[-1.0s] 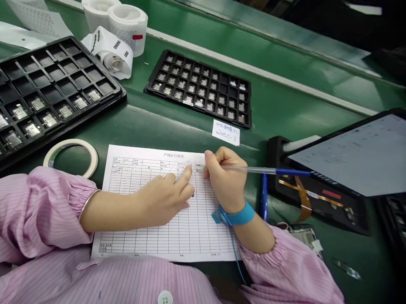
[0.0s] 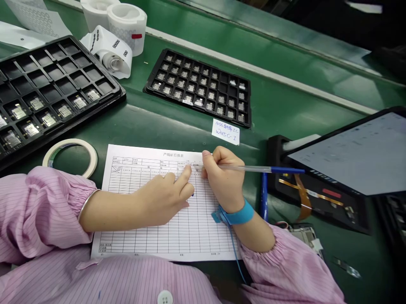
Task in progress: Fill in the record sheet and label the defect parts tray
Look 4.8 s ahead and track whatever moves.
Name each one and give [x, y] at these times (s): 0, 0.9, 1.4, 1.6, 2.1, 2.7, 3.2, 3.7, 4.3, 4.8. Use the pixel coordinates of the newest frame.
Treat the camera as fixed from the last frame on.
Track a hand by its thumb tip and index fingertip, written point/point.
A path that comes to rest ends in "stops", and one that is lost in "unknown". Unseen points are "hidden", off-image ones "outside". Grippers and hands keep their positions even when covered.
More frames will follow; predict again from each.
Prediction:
clear ballpoint pen with blue cap: [249, 169] [251, 169] [250, 169] [256, 169] [256, 170] [255, 169] [254, 169] [258, 169] stops

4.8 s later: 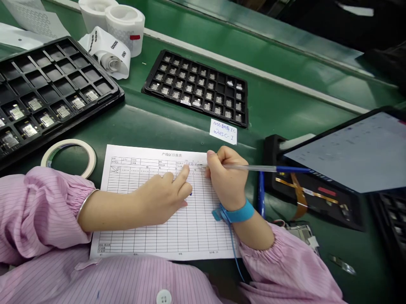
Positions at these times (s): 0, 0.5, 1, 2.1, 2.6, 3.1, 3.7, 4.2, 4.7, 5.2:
clear ballpoint pen with blue cap: [254, 168] [253, 168] [276, 170] [344, 175] [270, 171] [273, 170] [275, 172] [269, 172] [266, 171] [264, 171]
left hand: [185, 201]/[177, 191] [185, 200]/[176, 191] [183, 200]/[174, 193] [200, 199]/[202, 192] [201, 200]/[204, 190] [201, 199]/[202, 192] stops
right hand: [209, 152]/[220, 170] [208, 153]/[220, 171] [252, 143]/[252, 160] [246, 146]/[260, 165] [216, 151]/[230, 167] [227, 150]/[237, 170] [225, 149]/[236, 166] [224, 151]/[234, 172] [221, 153]/[232, 172] [220, 154]/[232, 173]

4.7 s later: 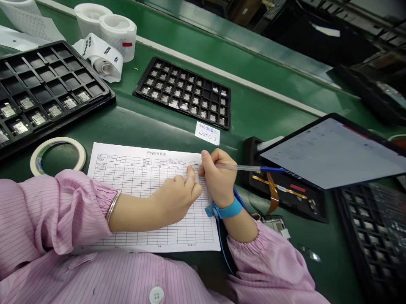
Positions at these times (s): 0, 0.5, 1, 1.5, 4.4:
clear ballpoint pen with blue cap: [239, 167] [238, 167] [270, 170] [219, 159] [219, 156]
left hand: [183, 193]/[185, 190] [184, 193]/[186, 189] [182, 194]/[183, 192] [174, 200]/[165, 186] outside/[144, 299]
right hand: [203, 152]/[212, 169] [203, 153]/[212, 169] [230, 145]/[231, 164] [178, 143]/[191, 155] [188, 140]/[195, 155]

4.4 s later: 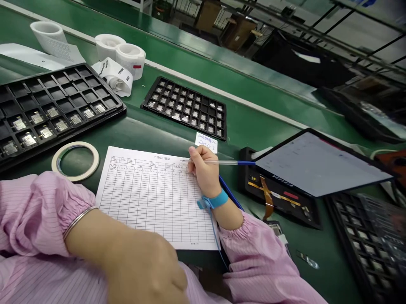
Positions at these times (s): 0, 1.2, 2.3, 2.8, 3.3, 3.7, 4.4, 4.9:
clear ballpoint pen with blue cap: [218, 162] [212, 167] [214, 167] [213, 167] [214, 167] [213, 166] [243, 164] [223, 167]
left hand: [185, 300]/[155, 286] [159, 184]/[173, 171] [159, 184]/[173, 172] [160, 185]/[173, 173] [159, 185]/[172, 173] [159, 185]/[173, 172] [157, 185]/[172, 173] [169, 196]/[178, 186]
right hand: [191, 148]/[197, 162] [181, 154]/[190, 169] [183, 155]/[191, 170] [182, 155]/[190, 170] [183, 155]/[191, 170] [183, 155]/[191, 170] [234, 143]/[232, 159] [188, 150]/[198, 161]

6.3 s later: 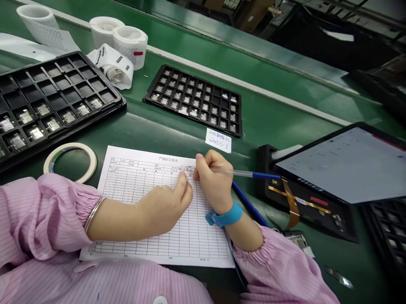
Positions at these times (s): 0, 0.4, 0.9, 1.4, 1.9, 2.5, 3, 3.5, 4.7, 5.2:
clear ballpoint pen with blue cap: [233, 172] [244, 173] [240, 172] [250, 174] [245, 173] [248, 174] [245, 175] [248, 175] hidden hidden
left hand: [176, 206]/[189, 184] [173, 206]/[188, 184] [172, 205]/[188, 185] [172, 205]/[187, 185] [171, 205]/[187, 185] [172, 204]/[187, 184] [172, 205]/[187, 185] [171, 204]/[187, 185] [141, 261]/[156, 231] [136, 256]/[142, 252]
right hand: [198, 156]/[207, 173] [204, 156]/[214, 173] [203, 156]/[212, 172] [211, 157]/[221, 174] stops

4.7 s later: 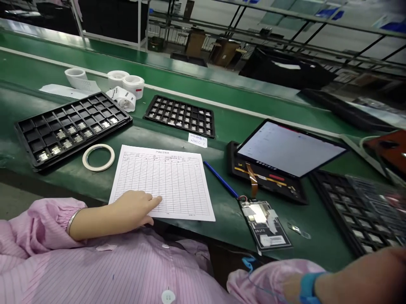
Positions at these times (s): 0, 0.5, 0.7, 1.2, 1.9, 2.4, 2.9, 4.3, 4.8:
clear ballpoint pen with blue cap: hidden hidden hidden [207, 215] [197, 205] [136, 189] [162, 148] stops
white record sheet pad: [162, 182] [163, 181] [163, 181] [157, 181] [160, 180] [152, 178] [156, 177] stops
left hand: [150, 219]/[159, 199] [147, 207]/[150, 209] [148, 206]/[148, 209] [125, 202]/[125, 206] [79, 207]/[72, 223] [127, 204]/[130, 196] [136, 193]/[133, 174] [142, 183]/[142, 161] [142, 183]/[142, 161]

